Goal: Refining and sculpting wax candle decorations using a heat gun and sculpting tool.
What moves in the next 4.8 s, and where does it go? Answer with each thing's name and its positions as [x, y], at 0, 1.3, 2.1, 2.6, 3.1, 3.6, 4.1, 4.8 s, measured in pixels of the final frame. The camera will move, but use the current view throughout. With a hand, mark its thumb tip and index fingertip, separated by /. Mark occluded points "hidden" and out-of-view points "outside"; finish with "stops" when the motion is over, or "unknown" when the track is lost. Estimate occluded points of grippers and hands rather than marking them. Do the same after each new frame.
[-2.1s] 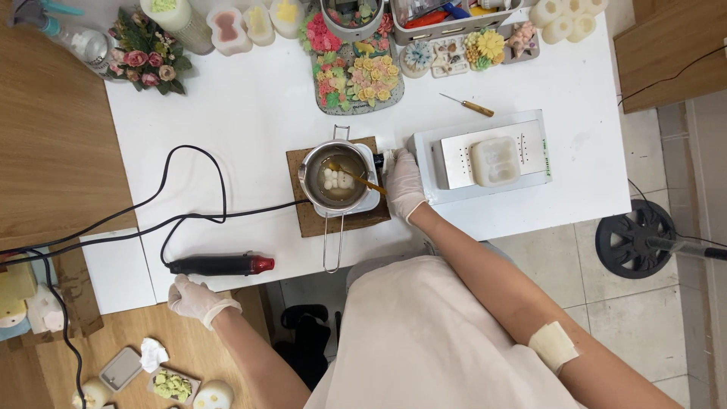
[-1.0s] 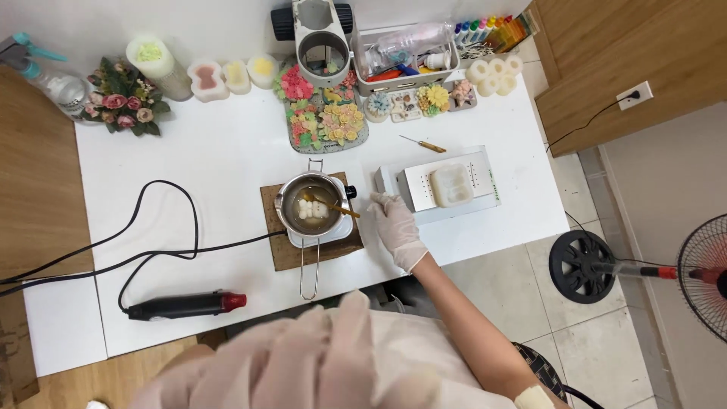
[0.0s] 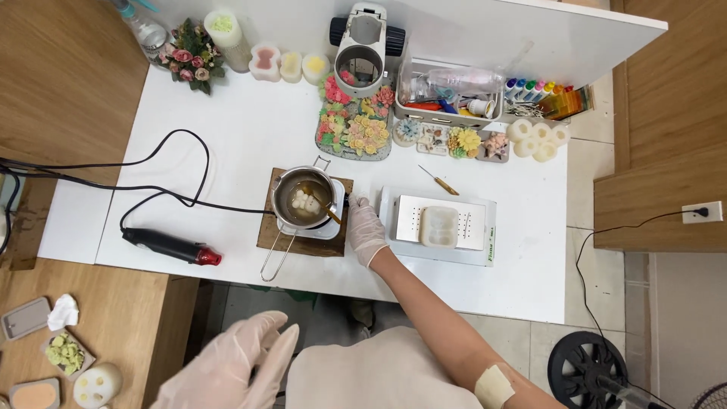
black heat gun with red nozzle: [173, 247] [173, 247] [173, 247] [173, 247] [167, 257] [131, 293] [290, 277] [406, 234]
crumpled white tissue: hidden [506, 249] [495, 248] [520, 243] [531, 239] [522, 241] [514, 239] [515, 241]
left hand: [287, 342]/[273, 321] [441, 263]/[419, 206] [439, 249]/[431, 199] [194, 245]/[180, 257] [177, 248]/[164, 263] [92, 303]/[120, 284] [212, 299]/[263, 264] [393, 225]/[389, 218]
right hand: [361, 220]/[352, 195] [513, 246]/[507, 236] [503, 250]/[499, 239] [532, 239]/[533, 227] [538, 235]/[540, 221] [531, 238]/[527, 224] [524, 236]/[516, 223] [525, 240]/[516, 230]

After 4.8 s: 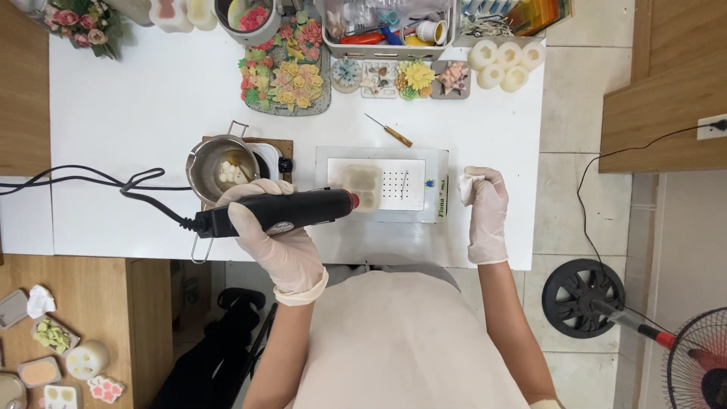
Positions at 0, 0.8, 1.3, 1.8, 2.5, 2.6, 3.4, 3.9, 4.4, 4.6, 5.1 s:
black heat gun with red nozzle: [278, 212] [298, 210] [303, 204] [307, 186] [316, 178] [314, 178] [316, 174] [316, 169] [313, 162] [311, 163] [319, 170]
left hand: [238, 209]/[253, 196] [275, 193]/[280, 189] [279, 188]/[284, 181] [288, 171]/[288, 165] [319, 164]/[305, 155] [320, 163]/[306, 154] [321, 155]/[302, 144] [320, 148]/[305, 139] [322, 139]/[304, 130] [315, 137]/[303, 132] [322, 143]/[316, 137]

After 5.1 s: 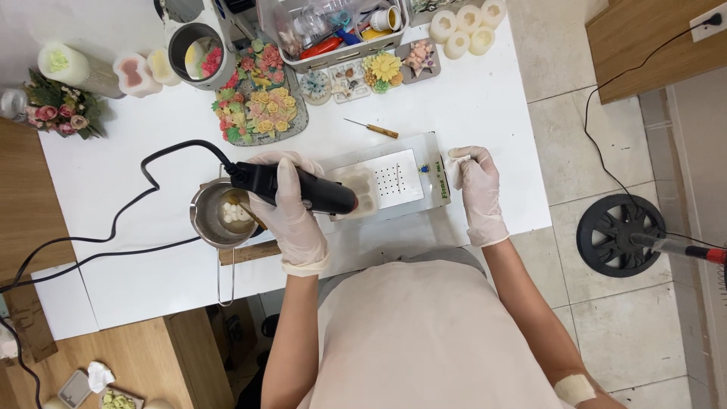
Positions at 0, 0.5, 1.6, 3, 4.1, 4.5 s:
black heat gun with red nozzle: [295, 189] [295, 186] [295, 164] [302, 167] [251, 187] [67, 332]
left hand: [288, 163]/[283, 159] [292, 156]/[290, 156] [276, 137]/[281, 138] [293, 135]/[294, 144] [191, 186]/[211, 163] outside

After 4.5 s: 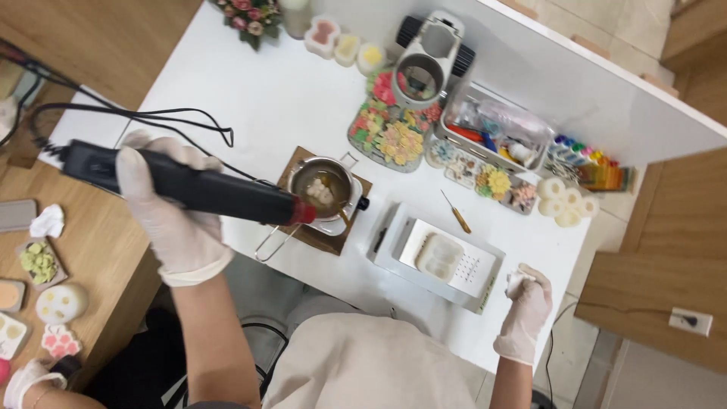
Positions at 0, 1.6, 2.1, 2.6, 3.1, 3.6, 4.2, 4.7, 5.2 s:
black heat gun with red nozzle: [187, 185] [212, 170] stops
wooden-handled needle sculpting tool: [457, 212] [457, 212] [457, 212] [457, 212] [482, 205] [534, 205] [531, 265] [514, 279] [533, 283]
crumpled white tissue: [516, 284] [509, 267] [534, 274] [522, 212] [527, 207] [552, 226] stops
left hand: [123, 160]/[153, 147] [205, 125]/[182, 106] [411, 287]/[405, 238] unknown
right hand: [528, 282]/[523, 269] [524, 287]/[529, 275] [524, 275]/[527, 266] [504, 206]/[502, 203] [485, 212]/[487, 204] [515, 207]/[517, 199] [503, 259]/[519, 265] [514, 272]/[505, 277] [528, 276]/[516, 275]

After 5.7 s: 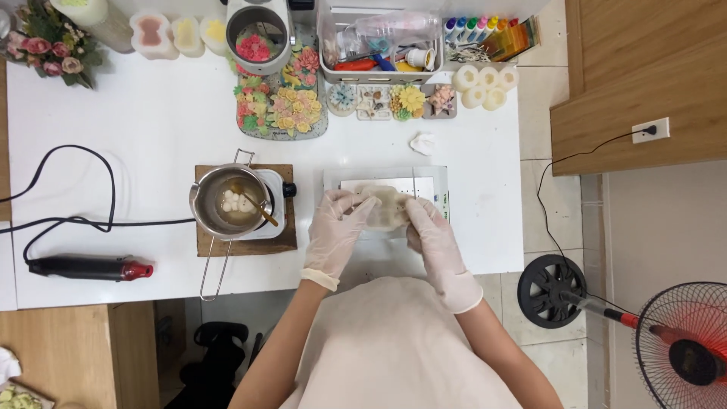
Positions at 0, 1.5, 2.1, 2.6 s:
wooden-handled needle sculpting tool: [415, 194] [427, 196] [436, 202] [451, 202]
left hand: [374, 205]/[375, 203] [389, 207]/[374, 206] [398, 209]/[390, 190] [372, 196]/[365, 185]
right hand: [413, 202]/[399, 206] [413, 202]/[406, 195] [405, 215]/[411, 197] [424, 217]/[422, 195]

